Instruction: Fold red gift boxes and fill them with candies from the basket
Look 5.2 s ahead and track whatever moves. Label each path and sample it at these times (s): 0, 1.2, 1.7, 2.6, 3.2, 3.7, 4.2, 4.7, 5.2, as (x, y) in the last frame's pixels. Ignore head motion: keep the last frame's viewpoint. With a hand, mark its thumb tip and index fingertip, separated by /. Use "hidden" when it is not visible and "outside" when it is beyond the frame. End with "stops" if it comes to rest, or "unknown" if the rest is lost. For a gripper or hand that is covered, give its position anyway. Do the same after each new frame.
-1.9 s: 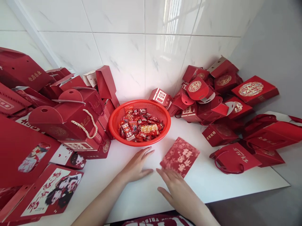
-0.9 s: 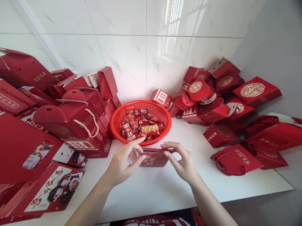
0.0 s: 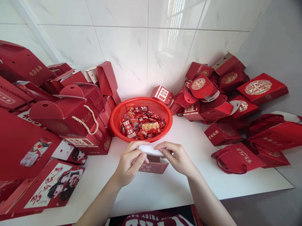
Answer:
red floral gift box: (153, 161) (146, 153) (148, 152) (148, 150) (147, 150) (145, 150) stops
red polka-dot candy packet: hidden hidden hidden hidden hidden (149, 112) (124, 121) (135, 131) (142, 131)
left hand: (144, 154)/(149, 163) (144, 149)/(150, 147) (144, 164)/(155, 146) (147, 161)/(156, 145) (148, 159)/(156, 144) (137, 133)/(138, 141) (133, 122)/(136, 126) (144, 140)/(139, 144) (141, 138)/(138, 134)
right hand: (161, 148)/(155, 151) (151, 140)/(154, 147) (157, 132)/(156, 136) (154, 123)/(148, 121) (146, 128)/(145, 126) (146, 112)/(147, 115) (143, 131)/(134, 134) (141, 127)/(145, 130) (147, 128)/(147, 125)

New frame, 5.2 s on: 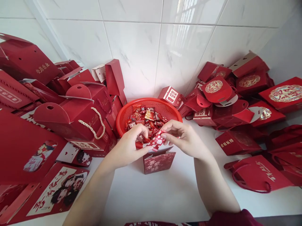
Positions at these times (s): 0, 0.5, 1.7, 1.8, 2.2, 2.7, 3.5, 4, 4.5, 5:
red floral gift box: (158, 161) (158, 160) (158, 158) (159, 159) (160, 167) (159, 162) stops
red polka-dot candy packet: (156, 141) (165, 143) (158, 164) (158, 164) (158, 164) hidden hidden hidden hidden hidden
red snack packet with black lettering: hidden hidden hidden hidden hidden hidden (148, 127) (147, 126) (147, 129) (169, 123)
left hand: (152, 146)/(149, 141) (154, 164)/(159, 152) (153, 169)/(158, 150) (154, 170)/(158, 150) (154, 176)/(156, 150) (151, 144)/(147, 151) (149, 123)/(153, 122) (148, 123)/(152, 125) (148, 123)/(145, 130) (156, 141)/(156, 142)
right hand: (161, 136)/(160, 132) (172, 140)/(171, 141) (153, 123)/(151, 128) (145, 124)/(142, 127) (141, 132)/(133, 122) (148, 115)/(147, 111) (153, 122)/(158, 133) (151, 130)/(154, 135) (149, 136)/(148, 134) (165, 127)/(164, 123)

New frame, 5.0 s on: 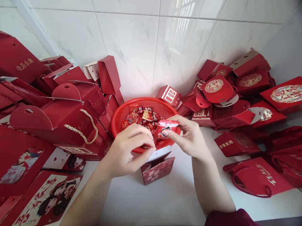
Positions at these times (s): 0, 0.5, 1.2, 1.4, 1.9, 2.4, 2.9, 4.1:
red snack packet with black lettering: (168, 127) (185, 143) (160, 165) (159, 165) hidden hidden hidden hidden
red candy with round white label: hidden (163, 129) (163, 129) (163, 129) (163, 129) hidden hidden (152, 127)
left hand: (152, 147)/(152, 149) (159, 173)/(163, 166) (156, 169)/(158, 166) (146, 157)/(158, 160) (150, 161)/(164, 156) (155, 172)/(165, 162) (158, 162)/(162, 155) (146, 128)/(143, 136)
right hand: (162, 132)/(162, 126) (183, 147)/(182, 139) (167, 166)/(160, 166) (163, 167)/(160, 165) (169, 123)/(167, 128) (161, 135)/(158, 131) (157, 126)/(157, 131) (158, 131)/(157, 116)

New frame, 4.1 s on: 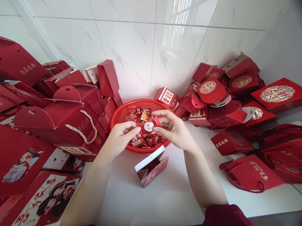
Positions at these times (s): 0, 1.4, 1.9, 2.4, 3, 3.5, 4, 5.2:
red floral gift box: (152, 168) (147, 165) (148, 168) (147, 169) (148, 170) (148, 170) (153, 169) outside
left hand: (143, 128)/(140, 135) (141, 171)/(143, 158) (143, 170)/(145, 159) (145, 161)/(148, 165) (148, 166)/(150, 167) (149, 164)/(142, 171) (148, 150)/(140, 160) (37, 8)/outside

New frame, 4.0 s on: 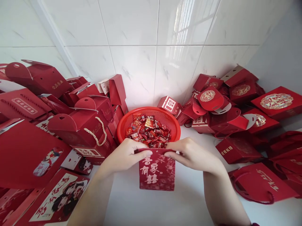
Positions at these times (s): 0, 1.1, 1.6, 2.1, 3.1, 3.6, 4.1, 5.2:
red floral gift box: (157, 169) (71, 40) (65, 54) (60, 65) (48, 60) stops
red gift box with white label and cord handles: (169, 105) (169, 105) (169, 105) (169, 105) (169, 105) (169, 105) hidden (168, 178)
left hand: (151, 152)/(145, 161) (73, 44)/(53, 29) unknown
right hand: (166, 153)/(171, 159) (181, 126)/(181, 130) (174, 124)/(175, 129) (173, 125)/(173, 130) (198, 125)/(196, 127) (208, 120)/(205, 120) unknown

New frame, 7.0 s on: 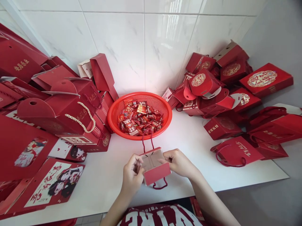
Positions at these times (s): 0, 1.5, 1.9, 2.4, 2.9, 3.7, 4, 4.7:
red gift box with white label and cord handles: (155, 166) (152, 162) (150, 163) (150, 162) (150, 163) (152, 159) stops
left hand: (143, 168)/(142, 165) (146, 161)/(148, 146) (151, 179)/(144, 146) (152, 179)/(145, 147) (153, 184)/(146, 149) (154, 174)/(146, 148) stops
right hand: (161, 161)/(173, 164) (154, 179)/(149, 148) (151, 168)/(146, 143) (156, 142)/(156, 134) (160, 161)/(160, 152) (158, 186)/(152, 176) (156, 187)/(150, 180) (157, 190)/(156, 191)

